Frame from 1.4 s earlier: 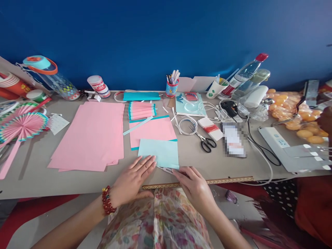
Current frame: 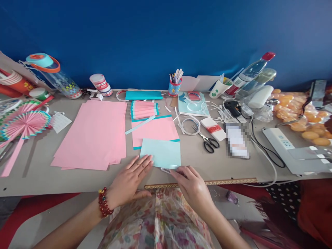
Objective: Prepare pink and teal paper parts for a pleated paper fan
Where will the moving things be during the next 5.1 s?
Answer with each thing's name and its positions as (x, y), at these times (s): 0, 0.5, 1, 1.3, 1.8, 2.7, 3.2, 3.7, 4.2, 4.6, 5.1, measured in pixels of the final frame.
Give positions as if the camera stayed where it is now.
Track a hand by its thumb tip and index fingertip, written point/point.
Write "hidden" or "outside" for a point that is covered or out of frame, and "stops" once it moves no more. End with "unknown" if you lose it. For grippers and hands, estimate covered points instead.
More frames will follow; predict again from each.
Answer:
slim craft knife: (172, 173) (170, 173) (170, 174) (167, 173) (165, 173) (163, 172) (165, 174) (162, 172) (160, 172) stops
left hand: (152, 196)/(155, 163) (152, 195)/(155, 163) (146, 191)/(150, 162) (146, 191)/(150, 163) (146, 193)/(150, 162) (146, 195)/(147, 160) (134, 176)/(136, 153) (129, 172)/(138, 157) (127, 170)/(134, 151) (127, 168)/(135, 148) (128, 166)/(136, 148)
right hand: (180, 176)/(170, 171) (177, 177)/(167, 171) (176, 176)/(167, 175) (175, 175)/(165, 171) (173, 176)/(163, 171) (170, 176)/(160, 169) (170, 175)/(162, 175) (170, 175)/(160, 170) (169, 175)/(158, 169) stops

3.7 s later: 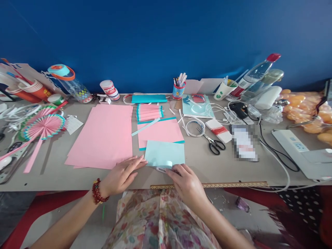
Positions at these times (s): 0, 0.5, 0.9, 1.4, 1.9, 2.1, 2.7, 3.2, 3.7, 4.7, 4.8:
light teal paper sheet: (165, 154) (165, 154) (165, 154) (165, 154) (165, 154) (165, 154) (165, 154) (171, 166) (170, 168) (182, 148) (182, 148)
slim craft knife: (168, 172) (166, 172) (166, 173) (165, 172) (163, 171) (164, 172) (201, 156) (195, 155) (200, 162) stops
narrow light teal paper strip: (164, 163) (164, 163) (164, 163) (164, 163) (164, 163) (164, 163) (164, 163) (170, 187) (168, 195) (146, 124) (147, 124)
left hand: (135, 171)/(144, 157) (134, 169)/(140, 151) (134, 167)/(141, 149) (134, 166)/(142, 148) (134, 166)/(142, 148) (135, 166)/(142, 148) (147, 170)/(152, 160) (150, 163)/(151, 167) (150, 164)/(150, 169) (135, 128)/(136, 130) (136, 127)/(137, 129)
right hand: (175, 176)/(165, 170) (174, 176)/(163, 170) (173, 175)/(163, 170) (173, 175)/(162, 169) (172, 175)/(161, 169) (172, 175)/(161, 170) (207, 166)/(201, 155) (205, 159)/(200, 151) (181, 168)/(178, 158) (202, 143)/(196, 137) (202, 142)/(196, 136)

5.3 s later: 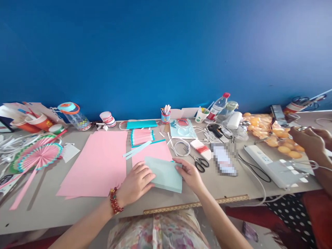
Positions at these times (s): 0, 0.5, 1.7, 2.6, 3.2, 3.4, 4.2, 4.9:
light teal paper sheet: (164, 174) (158, 170) (148, 171) (157, 178) (157, 179) (157, 179) (156, 179) (155, 182)
left hand: (155, 184)/(158, 177) (141, 172)/(138, 161) (147, 193)/(148, 186) (144, 186)/(145, 190) (139, 185)/(141, 181) (142, 189)/(147, 182) (158, 220)/(162, 191) (146, 194)/(146, 198)
right hand: (176, 166)/(173, 160) (180, 171)/(178, 159) (163, 185)/(157, 182) (169, 188)/(165, 189) (170, 188)/(166, 190) (170, 188)/(165, 190) (174, 191)/(169, 186) (169, 196)/(171, 197)

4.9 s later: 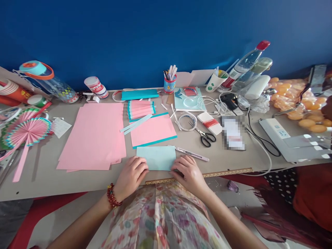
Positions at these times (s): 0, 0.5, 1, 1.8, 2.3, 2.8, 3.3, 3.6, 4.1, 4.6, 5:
left hand: (147, 169)/(147, 172) (147, 167)/(147, 170) (147, 167)/(147, 169) (147, 167)/(147, 170) (146, 167)/(146, 170) (147, 167)/(146, 170) (140, 166)/(134, 170) (140, 166)/(135, 170) (145, 175)/(156, 166) (160, 191)/(160, 168) (139, 187)/(133, 165)
right hand: (171, 170)/(172, 171) (166, 167)/(168, 170) (166, 167)/(169, 169) (167, 166)/(171, 168) (178, 166)/(177, 167) (169, 175)/(161, 166) stops

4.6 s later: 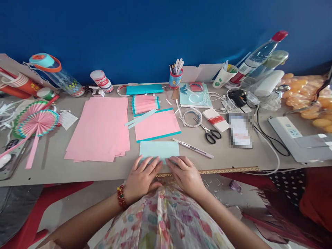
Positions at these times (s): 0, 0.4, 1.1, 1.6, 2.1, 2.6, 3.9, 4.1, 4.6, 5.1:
light teal paper sheet: (159, 151) (159, 153) (159, 152) (159, 153) (161, 151) (156, 135) (159, 151) stops
left hand: (163, 185)/(163, 163) (142, 180)/(137, 158) (155, 189)/(153, 162) (152, 178)/(153, 162) (137, 164)/(140, 168) (151, 154)/(155, 154) (147, 155)/(146, 158) (147, 155)/(145, 159) stops
right hand: (173, 169)/(165, 161) (173, 168)/(165, 160) (175, 175)/(170, 165) (175, 168)/(171, 160) (170, 163)/(169, 162) (171, 164)/(166, 162) (170, 157)/(169, 159) stops

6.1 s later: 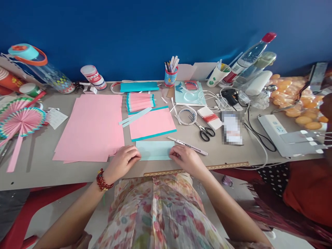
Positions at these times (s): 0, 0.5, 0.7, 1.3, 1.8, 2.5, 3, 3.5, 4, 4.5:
left hand: (140, 156)/(139, 160) (140, 156)/(139, 160) (140, 156)/(139, 159) (135, 157)/(140, 155) (136, 159)/(142, 155) (137, 159)/(142, 154) (136, 159)/(142, 154) (136, 159)/(142, 154) (136, 158)/(142, 154) (135, 160)/(147, 158)

